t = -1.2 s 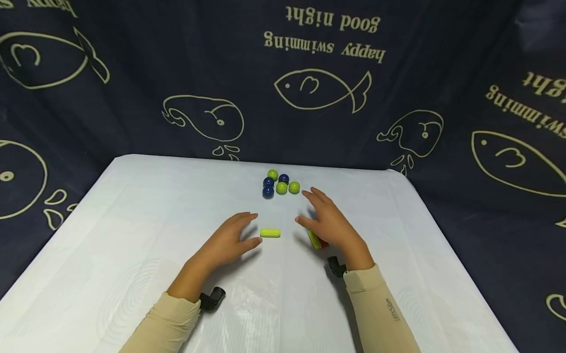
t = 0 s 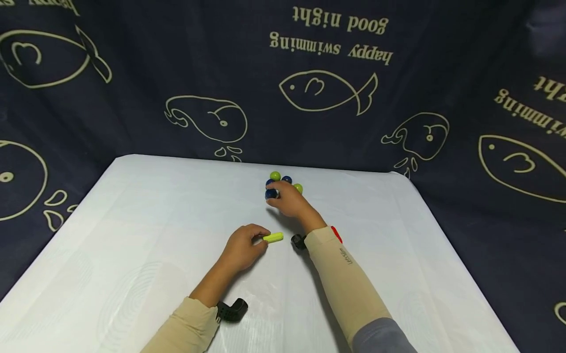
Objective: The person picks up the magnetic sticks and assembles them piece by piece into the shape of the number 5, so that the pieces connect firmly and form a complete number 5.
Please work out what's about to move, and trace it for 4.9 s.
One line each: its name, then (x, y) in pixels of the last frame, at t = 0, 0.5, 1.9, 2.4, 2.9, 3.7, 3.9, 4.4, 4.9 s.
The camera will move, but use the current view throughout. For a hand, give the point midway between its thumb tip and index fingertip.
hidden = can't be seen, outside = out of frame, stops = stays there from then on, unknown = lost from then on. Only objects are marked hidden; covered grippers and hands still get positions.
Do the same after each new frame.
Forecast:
dark blue magnetic ball: (272, 194) (272, 201) (286, 233) (285, 235) (285, 234) (288, 230) stops
left hand: (268, 240) (270, 240) (264, 237) (263, 234) (264, 235) (261, 230) (257, 226) (263, 209) (282, 193)
right hand: (267, 194) (267, 203) (282, 234) (280, 234) (281, 234) stops

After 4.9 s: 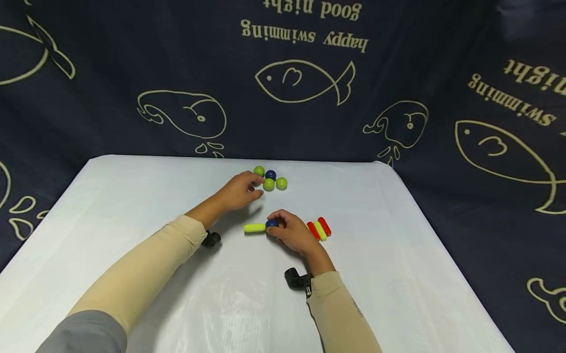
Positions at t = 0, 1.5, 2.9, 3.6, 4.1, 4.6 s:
lime green magnetic ball: (269, 184) (264, 190) (236, 223) stops
left hand: (264, 188) (266, 191) (239, 221) stops

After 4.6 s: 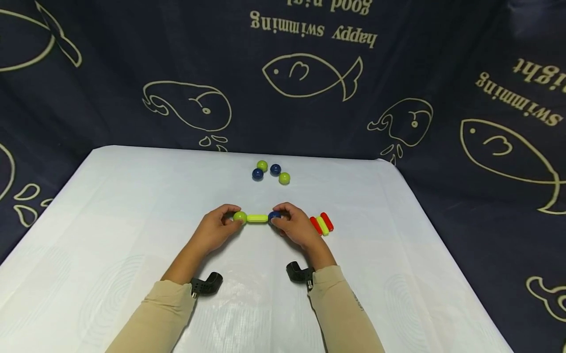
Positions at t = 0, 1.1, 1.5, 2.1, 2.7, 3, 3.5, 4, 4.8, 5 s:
lime green magnetic stick: hidden (309, 229) (308, 229) (301, 228) (300, 228) (300, 224) (286, 222) (271, 224) (252, 230) (248, 234)
right hand: (272, 217) (305, 216) (302, 223) (299, 228) (300, 229) (297, 222) (284, 218) (270, 219) (252, 226) (248, 229)

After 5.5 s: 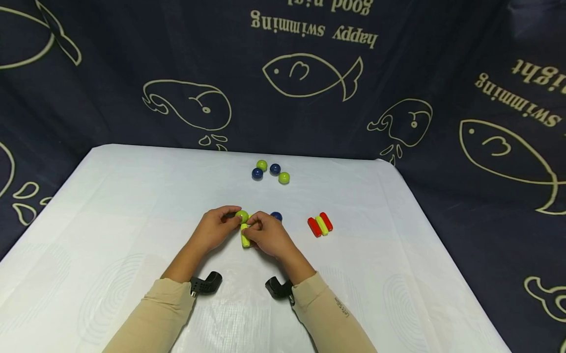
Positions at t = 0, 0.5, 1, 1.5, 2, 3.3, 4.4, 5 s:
lime green magnetic ball: (284, 177) (284, 177) (284, 177) (284, 177) (284, 177) (283, 178) (281, 182) (281, 189)
right hand: (244, 231) (244, 229) (244, 230) (245, 229) (270, 207) (286, 175) (281, 179) (279, 187)

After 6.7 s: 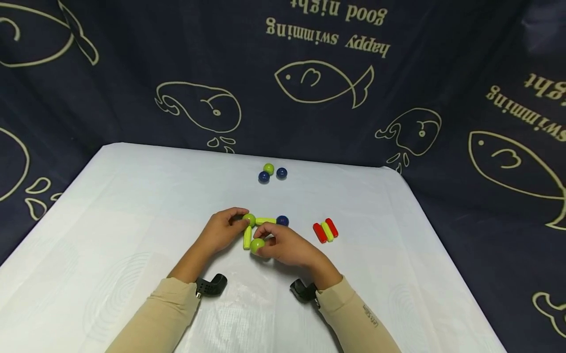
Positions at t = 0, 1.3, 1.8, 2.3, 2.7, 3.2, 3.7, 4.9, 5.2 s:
lime green magnetic ball: (257, 246) (248, 259) stops
right hand: (256, 249) (246, 261) (246, 261) (247, 260) (247, 257) (247, 257) (257, 248) (315, 223) (314, 225)

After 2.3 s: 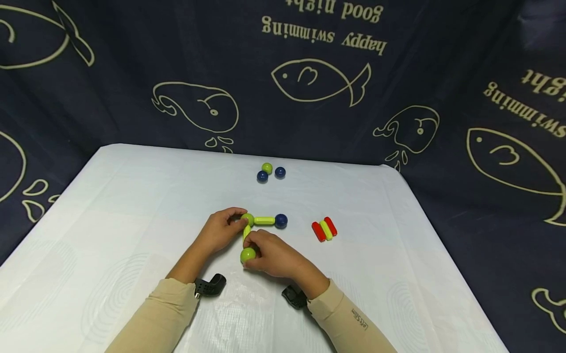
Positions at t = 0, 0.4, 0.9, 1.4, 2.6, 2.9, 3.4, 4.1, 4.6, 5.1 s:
right hand: (245, 260) (245, 257) (245, 257) (256, 247) (314, 222) (313, 224) (322, 223) (322, 225) (323, 229) (321, 233)

